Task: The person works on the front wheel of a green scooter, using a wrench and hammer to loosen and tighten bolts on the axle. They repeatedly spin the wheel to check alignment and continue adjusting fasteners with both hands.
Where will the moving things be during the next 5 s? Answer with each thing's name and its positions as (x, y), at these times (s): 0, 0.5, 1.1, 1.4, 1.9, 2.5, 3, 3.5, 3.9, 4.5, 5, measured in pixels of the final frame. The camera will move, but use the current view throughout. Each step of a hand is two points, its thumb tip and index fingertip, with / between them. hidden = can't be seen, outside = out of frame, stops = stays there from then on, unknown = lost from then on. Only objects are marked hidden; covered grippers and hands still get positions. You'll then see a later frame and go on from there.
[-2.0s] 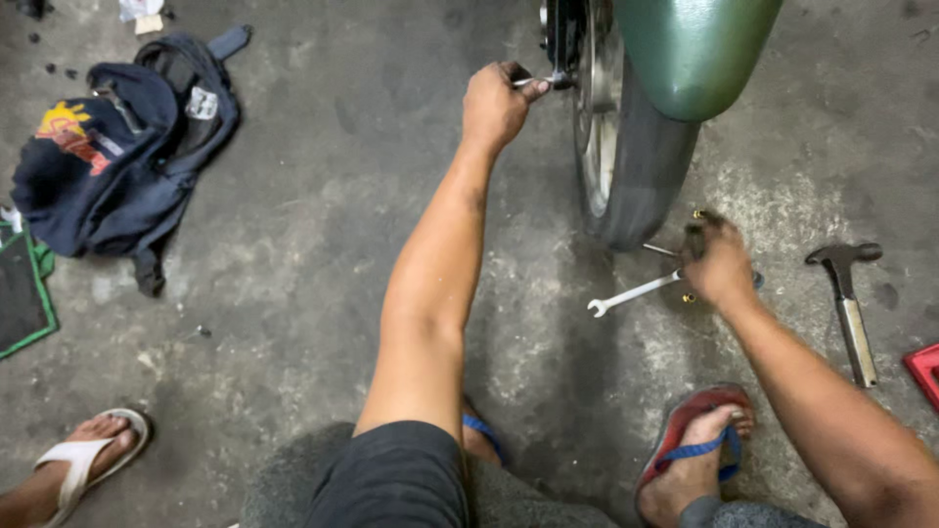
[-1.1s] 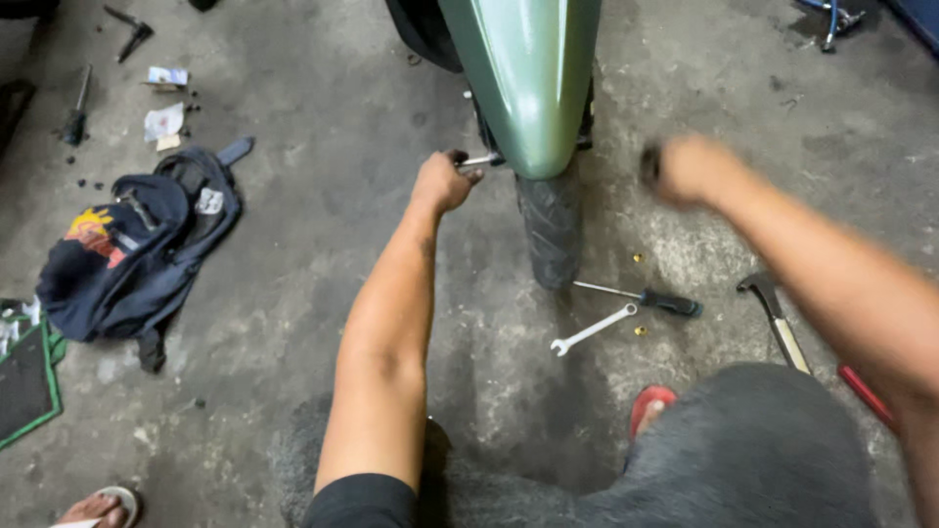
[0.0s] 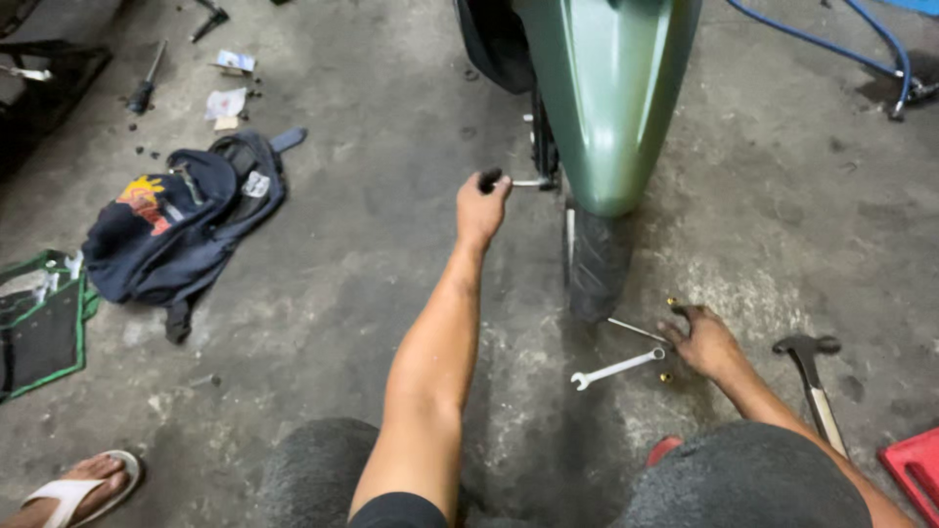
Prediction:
claw hammer with pale handle: (816, 390) (816, 390) (816, 390) (816, 390) (816, 390) (815, 386) (815, 383) (482, 311) (445, 245) (451, 233) (483, 323)
scooter front wheel with black tire: (599, 261) (593, 261) (597, 263) (597, 262) (614, 262) (594, 268) (599, 266) (588, 241) (597, 237) (599, 238) (594, 254)
left hand: (507, 175)/(498, 168) (548, 32)/outside (631, 66)/outside (621, 71)/(540, 3) (598, 233)/(575, 208) (555, 272)/(550, 263) (584, 258)/(550, 224) (625, 271)/(550, 216) (618, 271)/(555, 214) (619, 271)/(555, 215) (592, 269)/(561, 212)
right hand: (659, 330)/(674, 307) (584, 303)/(633, 208) (574, 301)/(629, 218) (576, 304)/(628, 225) (641, 125)/(617, 132) (747, 264)/(754, 270) (784, 416)/(817, 405) (484, 344)/(497, 328) (436, 270)/(448, 262) (434, 247)/(459, 237) (486, 335)/(494, 304)

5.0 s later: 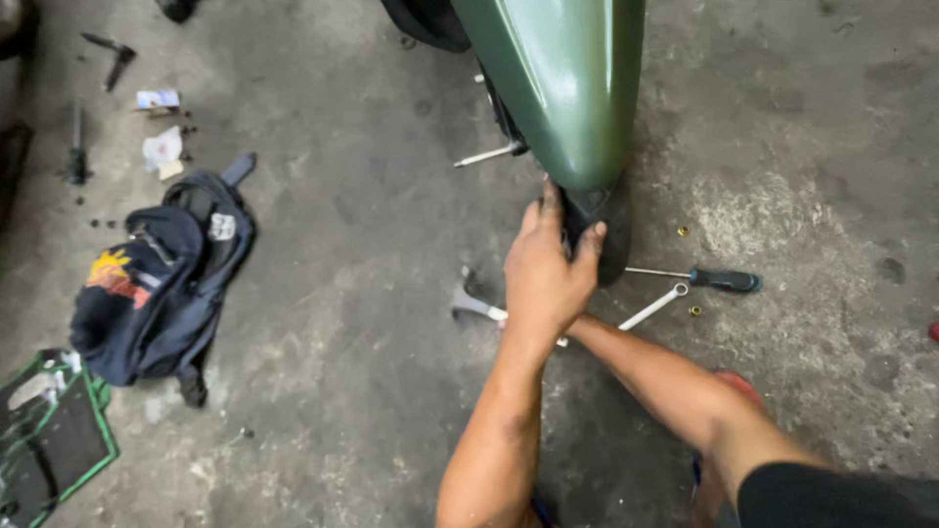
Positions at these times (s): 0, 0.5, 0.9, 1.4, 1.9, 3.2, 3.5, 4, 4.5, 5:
claw hammer with pale handle: (496, 314) (529, 326) stops
long steel axle bolt: (484, 155) (484, 155) (484, 155) (504, 151) (513, 149) (509, 152) (513, 152) (509, 151) (511, 152) (476, 164)
small gold nut: (682, 230) hidden hidden hidden hidden hidden hidden hidden hidden (495, 162)
scooter front wheel with black tire: (599, 223) (606, 214) (595, 176) (593, 172) (596, 166) (597, 160) (601, 160) (603, 158) stops
left hand: (597, 231)/(547, 176) (618, 236)/(564, 177) (663, 237)/(572, 180) (682, 227)/(570, 168) (685, 222)/(573, 165) (685, 217)/(576, 166) (685, 215)/(577, 166) (686, 212)/(578, 164) (466, 162)/(453, 164) (475, 163)/(477, 160)
right hand: (501, 316)/(500, 281) (679, 219)/(685, 213) (513, 295)/(491, 266) (464, 177)/(467, 172) (469, 177)/(467, 173) (475, 179)/(473, 174) (476, 177)/(469, 169) (477, 177)/(472, 170) (481, 180)/(476, 169) (503, 175)/(491, 151)

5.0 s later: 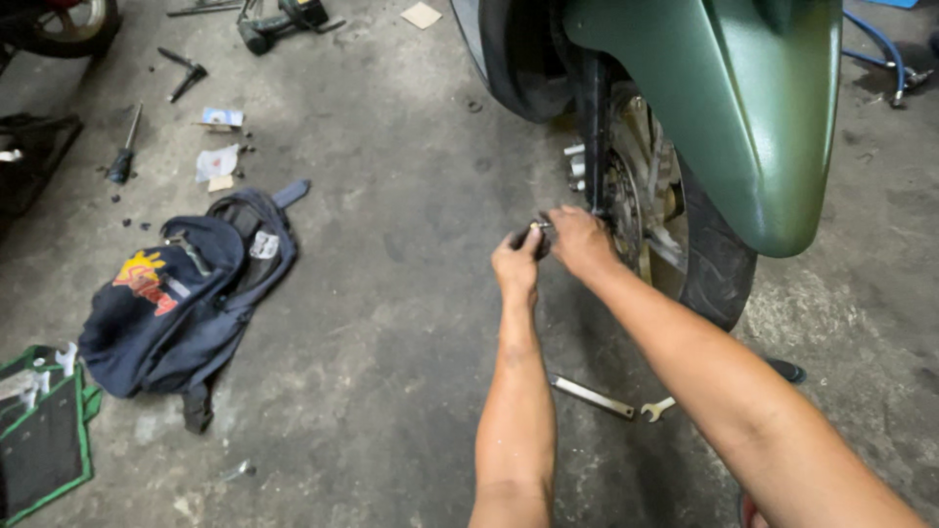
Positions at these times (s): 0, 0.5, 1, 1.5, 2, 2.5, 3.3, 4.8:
long steel axle bolt: (549, 223) (548, 222) (546, 224) (546, 226) (547, 224) (548, 224) (545, 225) (569, 217)
scooter front wheel with black tire: (690, 238) (690, 238) (690, 238) (690, 238) (690, 238) (690, 238) (690, 238) (681, 272)
left hand: (538, 222)/(537, 220) (536, 221)/(533, 216) (529, 215)/(532, 222) (537, 230)/(532, 218) (539, 223)/(532, 215) (536, 219)/(533, 215) (536, 225)/(532, 217) (545, 360)/(510, 373)
right hand: (558, 237)/(549, 213) (563, 237)/(553, 217) (561, 237)/(552, 219) (559, 240)/(550, 217) (560, 236)/(549, 216) (562, 237)/(553, 217) (558, 246)/(551, 217) (595, 304)/(589, 287)

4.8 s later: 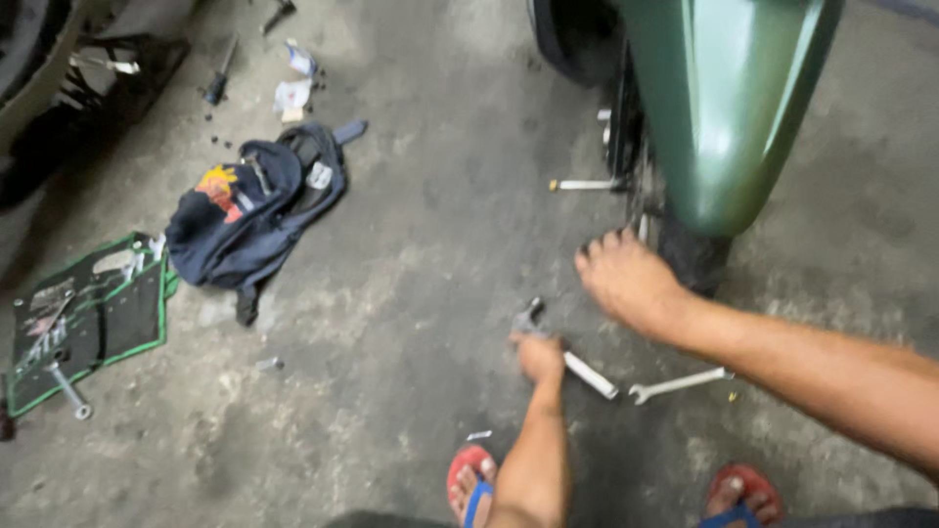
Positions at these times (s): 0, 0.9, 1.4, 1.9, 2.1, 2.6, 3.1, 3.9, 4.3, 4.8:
claw hammer with pale handle: (569, 361) (514, 243) (519, 244) (531, 250) (529, 249) (531, 250) (533, 254) (541, 258) (533, 247) (537, 249)
left hand: (553, 327)/(517, 333) (506, 206)/(514, 212) (510, 208)/(519, 215) (516, 213)/(523, 218) (515, 211)/(523, 218) (517, 211)/(524, 216) (522, 216)/(531, 223) stops
right hand: (598, 276)/(597, 259) (603, 293)/(596, 267) (596, 295)/(594, 277) (591, 299)/(595, 288) (592, 300)/(598, 291) (593, 300)/(596, 291) (596, 298)/(600, 289) (599, 292)/(603, 283) stops

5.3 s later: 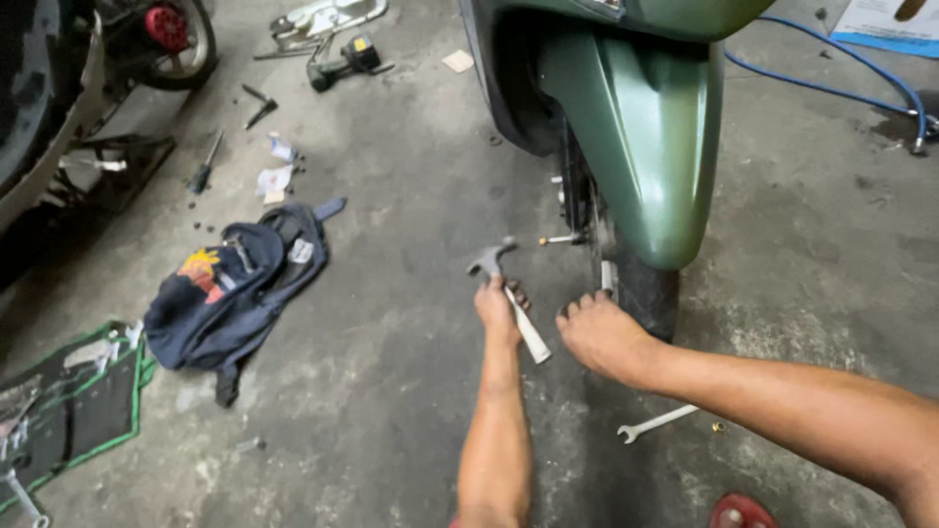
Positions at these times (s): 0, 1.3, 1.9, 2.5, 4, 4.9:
claw hammer with pale handle: (511, 299) (529, 302) (523, 306) (523, 290) (531, 295) (533, 393)
left hand: (505, 268)/(512, 275) (514, 273)/(519, 280) (514, 261)/(520, 270) (519, 258)/(525, 265) (535, 252)/(541, 260) (519, 337)/(510, 341)
right hand: (575, 333)/(576, 323) (570, 341)/(578, 336) (572, 339)/(576, 334) (569, 332)/(575, 326) (564, 335)/(567, 327) (719, 453)/(718, 446)

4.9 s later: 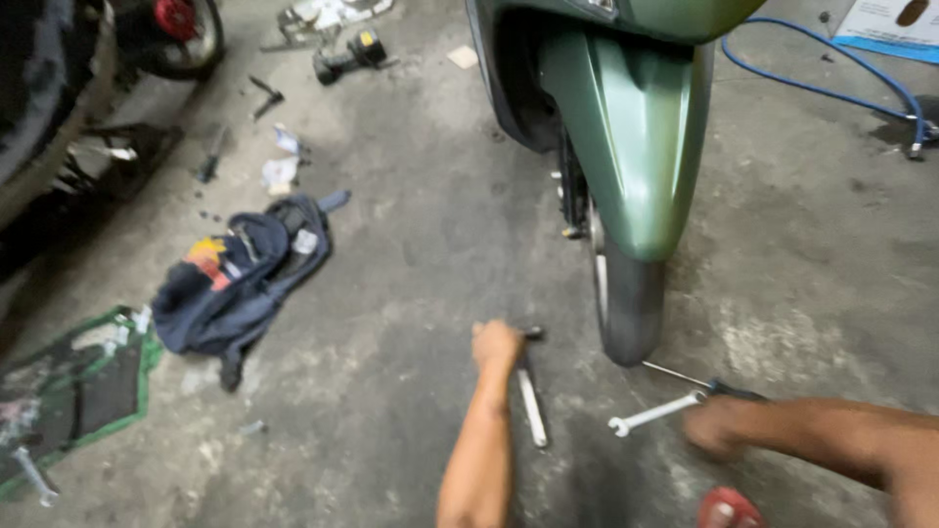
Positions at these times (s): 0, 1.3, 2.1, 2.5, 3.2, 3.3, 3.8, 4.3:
small gold nut: hidden hidden hidden (713, 406) (694, 220) (693, 221) (687, 222) (681, 222)
scooter front wheel with black tire: (628, 301) (639, 309) (627, 323) stops
left hand: (516, 330)/(507, 334) (567, 117)/(544, 102) unknown
right hand: (708, 447)/(707, 441) (648, 353)/(655, 305) (713, 403)/(708, 384) (704, 420)/(709, 410) (688, 216)/(680, 211) (689, 213)/(675, 210) (650, 200)/(630, 214) (653, 242)/(658, 229)

